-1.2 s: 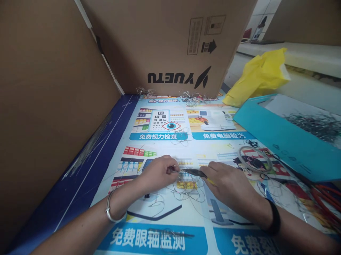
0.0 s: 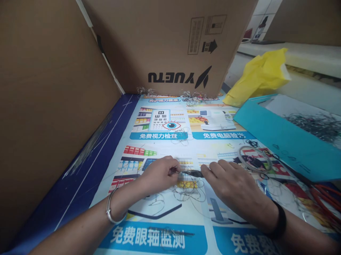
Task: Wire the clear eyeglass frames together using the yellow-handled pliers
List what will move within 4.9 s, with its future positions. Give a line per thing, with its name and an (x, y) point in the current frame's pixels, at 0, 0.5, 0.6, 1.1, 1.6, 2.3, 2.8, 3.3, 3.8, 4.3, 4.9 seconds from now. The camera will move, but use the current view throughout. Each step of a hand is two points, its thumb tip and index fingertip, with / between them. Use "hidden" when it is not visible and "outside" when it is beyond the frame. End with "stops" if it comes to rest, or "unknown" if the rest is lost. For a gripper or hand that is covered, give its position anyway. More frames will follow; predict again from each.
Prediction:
left hand: (174, 175)/(179, 175) (175, 174)/(179, 174) (178, 174)/(180, 175) (176, 173)/(178, 177) (176, 174)/(177, 176) (175, 174)/(180, 175) (180, 172)/(184, 172) (184, 170)/(187, 172) (180, 167)/(181, 171) (180, 166)/(181, 170) (180, 165)/(180, 169)
right hand: (213, 172)/(206, 170) (214, 173)/(206, 170) (214, 172)/(206, 170) (214, 173)/(206, 171) (213, 173)/(206, 170) (209, 175)/(205, 175) (206, 176)/(203, 175) (206, 177)/(203, 176) (209, 172)/(205, 174) (205, 170)/(201, 172) (204, 173)/(201, 173)

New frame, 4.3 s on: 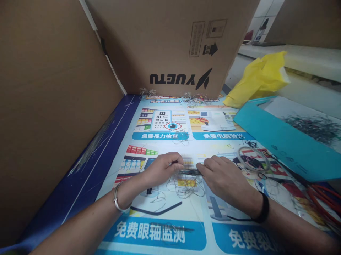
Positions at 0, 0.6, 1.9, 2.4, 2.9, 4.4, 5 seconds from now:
right hand: (205, 170)/(201, 171) (204, 172)/(201, 173) (205, 176)/(199, 174) (206, 174)/(198, 168) (207, 174)/(200, 172) (208, 175)/(202, 172) (208, 177)/(201, 175)

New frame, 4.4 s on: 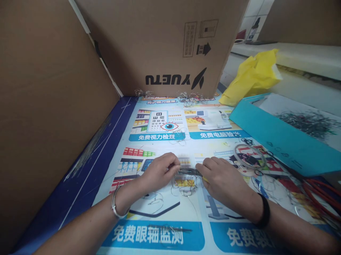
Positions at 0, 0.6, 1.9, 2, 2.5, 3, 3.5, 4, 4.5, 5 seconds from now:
yellow-handled pliers: (194, 172) (193, 173) (194, 172) (194, 172) (193, 172) (207, 166) (210, 170) (207, 172) (206, 174) (205, 176)
left hand: (178, 166)/(177, 170) (177, 166)/(176, 170) (176, 164)/(175, 169) (176, 165)/(175, 169) (175, 165)/(175, 170) (175, 165)/(175, 169) (176, 165)/(178, 167) (175, 168)/(177, 170) (178, 168)/(185, 166) (177, 167)/(179, 171)
right hand: (205, 174)/(199, 172) (205, 176)/(198, 174) (207, 176)/(201, 174) (206, 176)/(201, 175) (206, 175)/(200, 176) (216, 169)/(212, 169) (217, 172)/(212, 171) (214, 174)/(212, 176) (214, 175)/(211, 177) (212, 176)/(210, 179)

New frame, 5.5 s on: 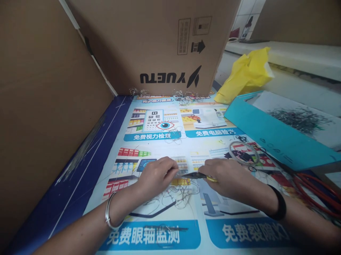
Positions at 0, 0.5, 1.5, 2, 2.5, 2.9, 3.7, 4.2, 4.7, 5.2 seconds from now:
yellow-handled pliers: (199, 175) (199, 176) (192, 173) (192, 172) (194, 172) (196, 169) (193, 173) (193, 173) (195, 170) (193, 172)
right hand: (208, 176)/(205, 177) (207, 176)/(204, 178) (205, 173)/(201, 174) (205, 172)/(200, 173) (204, 174)/(201, 175) (202, 171)/(199, 171) (198, 174)/(196, 177) stops

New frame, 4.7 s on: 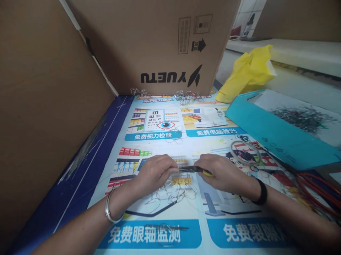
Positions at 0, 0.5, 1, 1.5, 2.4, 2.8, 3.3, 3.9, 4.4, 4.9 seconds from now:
yellow-handled pliers: (196, 169) (194, 172) (194, 171) (195, 167) (197, 161) (196, 161) (195, 161) (191, 162) hidden hidden
tangled bundle of thin wire: (177, 186) (177, 189) (177, 187) (176, 182) (149, 143) (146, 126) (146, 130) (150, 135) (155, 143) (159, 150)
left hand: (176, 168)/(175, 171) (176, 169)/(175, 172) (176, 168)/(175, 171) (174, 163)/(175, 165) (142, 130)/(143, 135) (140, 118)/(141, 122) (141, 121)/(141, 125) (143, 127)/(144, 131) (150, 132)/(151, 136) (156, 139)/(156, 144)
right hand: (200, 171)/(198, 172) (199, 172)/(197, 174) (200, 172)/(197, 173) (201, 169)/(197, 169) (198, 163)/(194, 163) (198, 164)/(194, 162) (196, 164)/(192, 160) (189, 156)/(185, 149) (168, 147)/(165, 135) (168, 155)/(165, 155)

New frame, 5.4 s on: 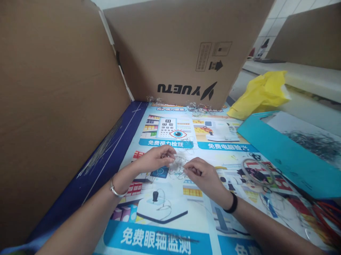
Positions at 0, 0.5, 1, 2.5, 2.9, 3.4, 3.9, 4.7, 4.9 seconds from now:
tangled bundle of thin wire: (177, 164) (178, 167) (180, 174) (184, 180) (185, 178) (187, 177) stops
left hand: (174, 161)/(175, 157) (169, 167)/(173, 161) (170, 172)/(176, 165) (174, 188)/(180, 178) (175, 184)/(182, 171) stops
right hand: (186, 170)/(184, 170) (187, 171)/(185, 171) (190, 181)/(187, 183) (195, 184)/(190, 185) (196, 183)/(190, 186) (193, 183)/(190, 173) (194, 183)/(191, 172) (204, 164)/(200, 165) (201, 168)/(197, 167)

